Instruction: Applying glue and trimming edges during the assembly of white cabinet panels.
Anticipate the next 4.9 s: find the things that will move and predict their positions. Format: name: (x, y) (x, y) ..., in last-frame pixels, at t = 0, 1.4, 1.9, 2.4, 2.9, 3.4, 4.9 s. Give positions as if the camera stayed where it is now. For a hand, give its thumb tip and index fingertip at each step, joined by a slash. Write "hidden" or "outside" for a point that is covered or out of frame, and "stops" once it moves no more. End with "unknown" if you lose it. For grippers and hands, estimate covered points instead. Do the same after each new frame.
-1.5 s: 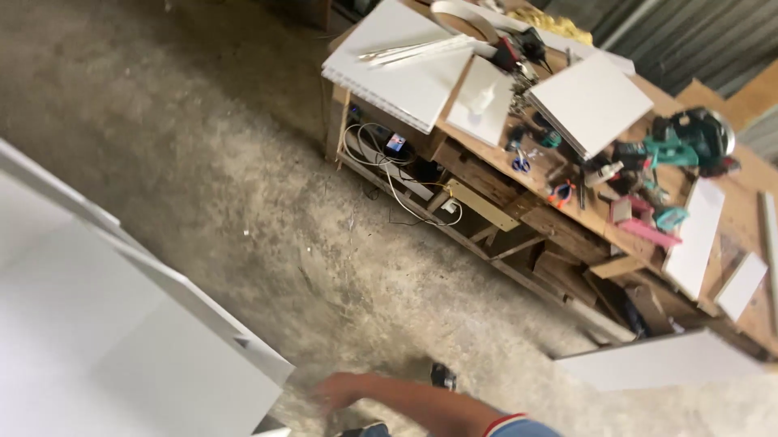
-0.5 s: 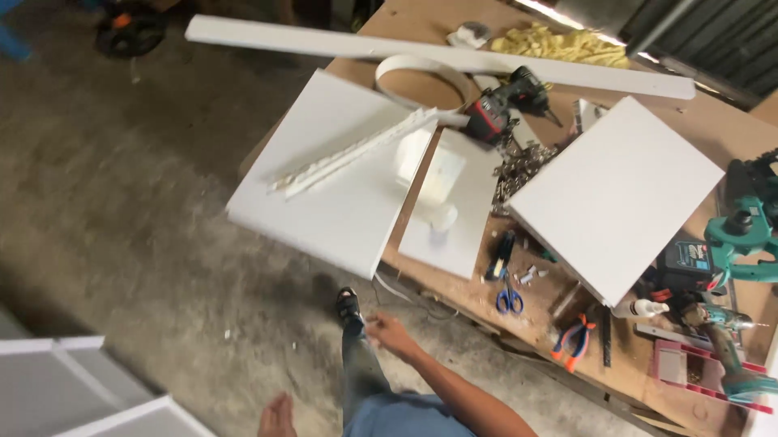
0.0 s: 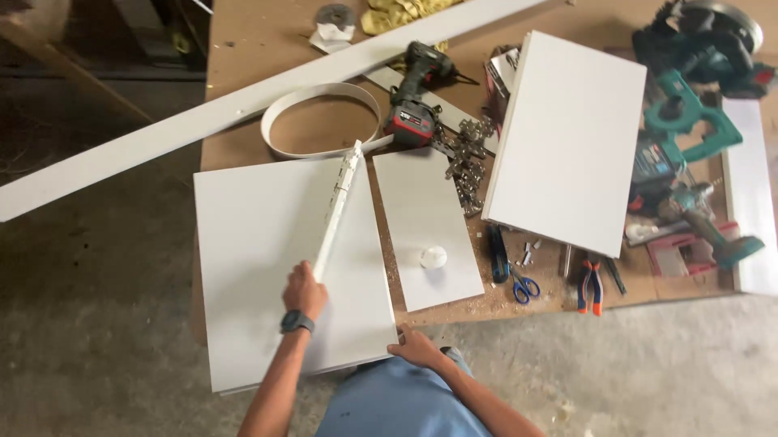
large glossy white panel: (295, 269) (240, 291) (296, 356) (458, 260) (510, 222) (530, 173) (560, 152)
bundle of white notched strips: (338, 209) (393, 212) stops
teal cordless blower: (683, 115) (683, 115) (683, 115) (683, 115) (683, 115) (683, 115) (746, 322)
right hand: (390, 346)/(397, 331) (366, 367)/(377, 368) (406, 430)/(398, 408) (583, 392)/(555, 374) (592, 308)/(569, 305) (589, 259)/(576, 264) outside/(767, 320)

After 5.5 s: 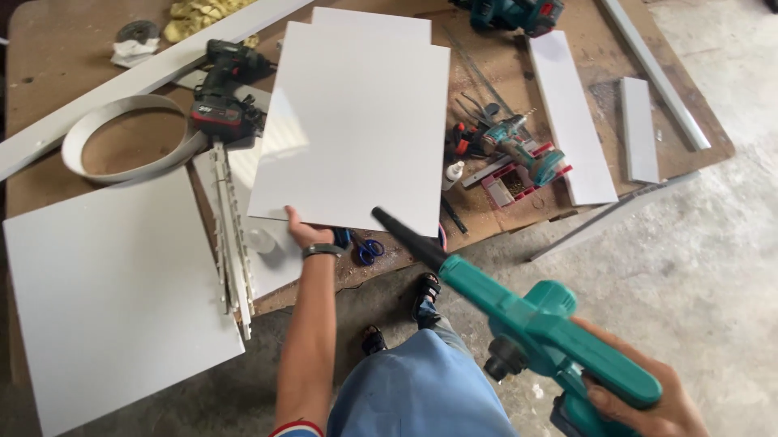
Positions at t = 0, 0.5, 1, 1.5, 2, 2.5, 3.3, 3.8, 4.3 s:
large glossy white panel: (353, 127) (348, 143) (368, 133) (388, 151) (383, 146) (383, 146) (357, 154) (346, 170) (338, 139)
bundle of white notched strips: (231, 240) (231, 240) (231, 240) (231, 240) (231, 240) (231, 240) (231, 240) (231, 240) (228, 283)
teal cordless blower: (535, 330) (541, 315) (597, 265) (655, 147) (587, 160) (556, 159) (635, 96) (561, 84) (562, 70)
left hand: (287, 206)/(300, 197) (311, 213)/(319, 209) (298, 216)/(301, 219) (350, 269)/(340, 274) (346, 253)/(311, 255) (373, 154)/(350, 133) (359, 264)/(345, 270) (362, 277)/(355, 274) (269, 339)/(258, 339)
right hand: (584, 388)/(583, 328) (572, 355)/(570, 300) (664, 320)/(644, 266) (655, 158)/(676, 131) (647, 165)/(620, 135) (587, 176)/(579, 137) (642, 111)/(664, 84) (575, 82)/(570, 87) (601, 115)/(619, 103)

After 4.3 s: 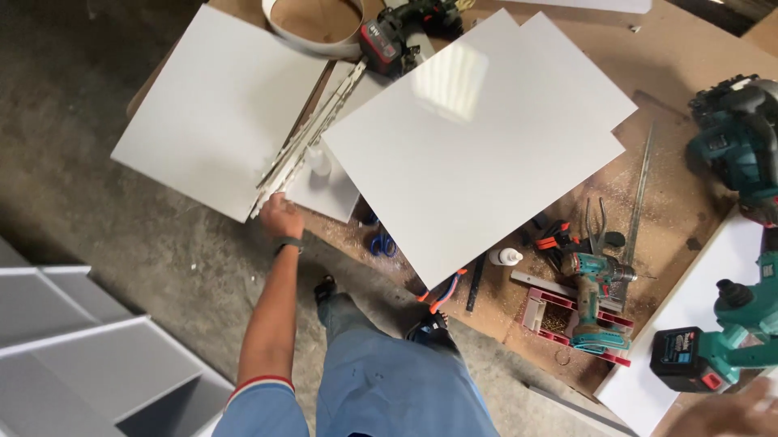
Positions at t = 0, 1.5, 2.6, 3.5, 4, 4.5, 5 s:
bundle of white notched strips: (306, 140) (287, 76) (286, 89) (286, 80) stops
thin white toothed strip: hidden (237, 40) (265, 77) stops
white notched hinge strip: hidden hidden outside (335, 220) (407, 190) (413, 179) (400, 160)
translucent glue bottle: (319, 161) (319, 161) (319, 161) (319, 161) (330, 123) (334, 85) (334, 85)
left hand: (290, 202)/(285, 194) (185, 17)/(201, 18) outside (326, 199)/(327, 206) (336, 142)/(327, 104) (325, 115)/(319, 92) (354, 92)/(359, 80)
right hand: (730, 376)/(765, 391) (263, 168)/(300, 138) (278, 160)/(298, 125) (389, 313)/(385, 302) (464, 261)/(474, 274) (462, 234)/(472, 251) (458, 232)/(467, 252)

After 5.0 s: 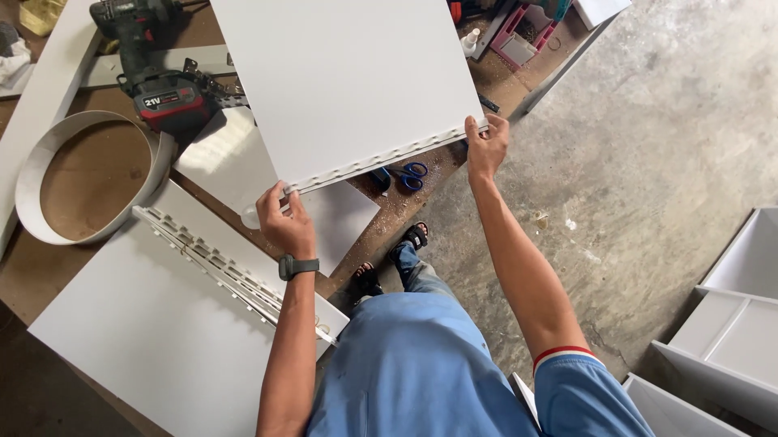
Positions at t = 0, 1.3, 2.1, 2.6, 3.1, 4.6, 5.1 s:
white notched hinge strip: (383, 158) (376, 177) (392, 156) (384, 160) (384, 161) (388, 151) (414, 147)
orange and blue pliers: hidden hidden (464, 212) (462, 201) (473, 194) (443, 233) (450, 228)
left hand: (294, 191)/(284, 181) (273, 188)/(274, 186) (399, 151)/(436, 111) (407, 141)/(437, 117) (407, 139)/(436, 118) (415, 135)/(443, 109) (328, 165)/(306, 136)
right hand: (468, 117)/(487, 116) (457, 158)/(477, 126) (479, 244)/(468, 223) (484, 227)/(466, 206) (490, 210)/(486, 198) (445, 260)/(442, 248) (462, 263)/(450, 242)

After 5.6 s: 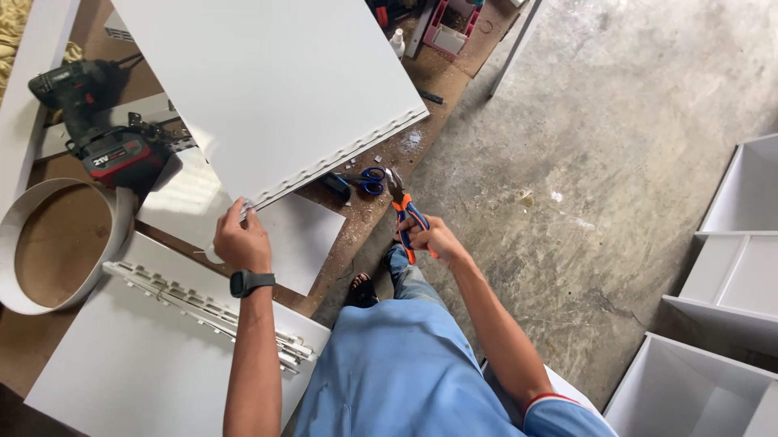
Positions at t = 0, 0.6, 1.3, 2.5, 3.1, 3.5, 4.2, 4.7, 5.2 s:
white notched hinge strip: (332, 161) (340, 159) (337, 162) (342, 164) (339, 161) (340, 161) (323, 150) (333, 97) (358, 120)
orange and blue pliers: (406, 215) (408, 242) (406, 202) (378, 219) (359, 232) (356, 242) (367, 250) (411, 248) (459, 232)
left hand: (252, 209)/(241, 198) (246, 214)/(248, 201) (237, 214)/(242, 198) (259, 196)/(258, 202) (236, 198)/(248, 203) (245, 215)/(240, 199) (275, 224)/(263, 224) (406, 172)/(399, 189) (362, 118)/(361, 114)
right hand: (416, 243)/(403, 228) (420, 271)/(406, 255) (429, 227)/(408, 208) (402, 248)/(379, 231) (389, 260)/(364, 245) (385, 269)/(360, 255) (391, 278)/(370, 263) (426, 278)/(410, 261) (470, 261)/(455, 243)

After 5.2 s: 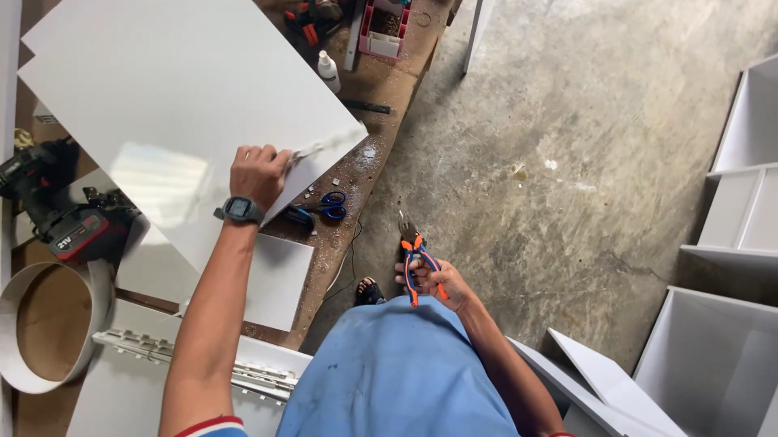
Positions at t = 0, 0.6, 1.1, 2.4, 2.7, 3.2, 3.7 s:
white notched hinge strip: (286, 164) (276, 201) (276, 201) (274, 205) (286, 194) (272, 198) (274, 201)
orange and blue pliers: (415, 255) (410, 254) (405, 258) (401, 261) (390, 260) (347, 217) (349, 213)
left hand: (288, 161)/(287, 157) (290, 186)/(298, 183) (294, 186)/(299, 183) (296, 192)/(296, 181) (205, 213)/(195, 200) (168, 251)/(164, 242) (167, 251)/(160, 234)
right hand: (431, 284)/(412, 267) (427, 280)/(408, 264) (421, 286)/(401, 269) (419, 289)/(400, 274) (415, 287)/(393, 272) (373, 242)/(348, 227) (379, 237)/(354, 223)

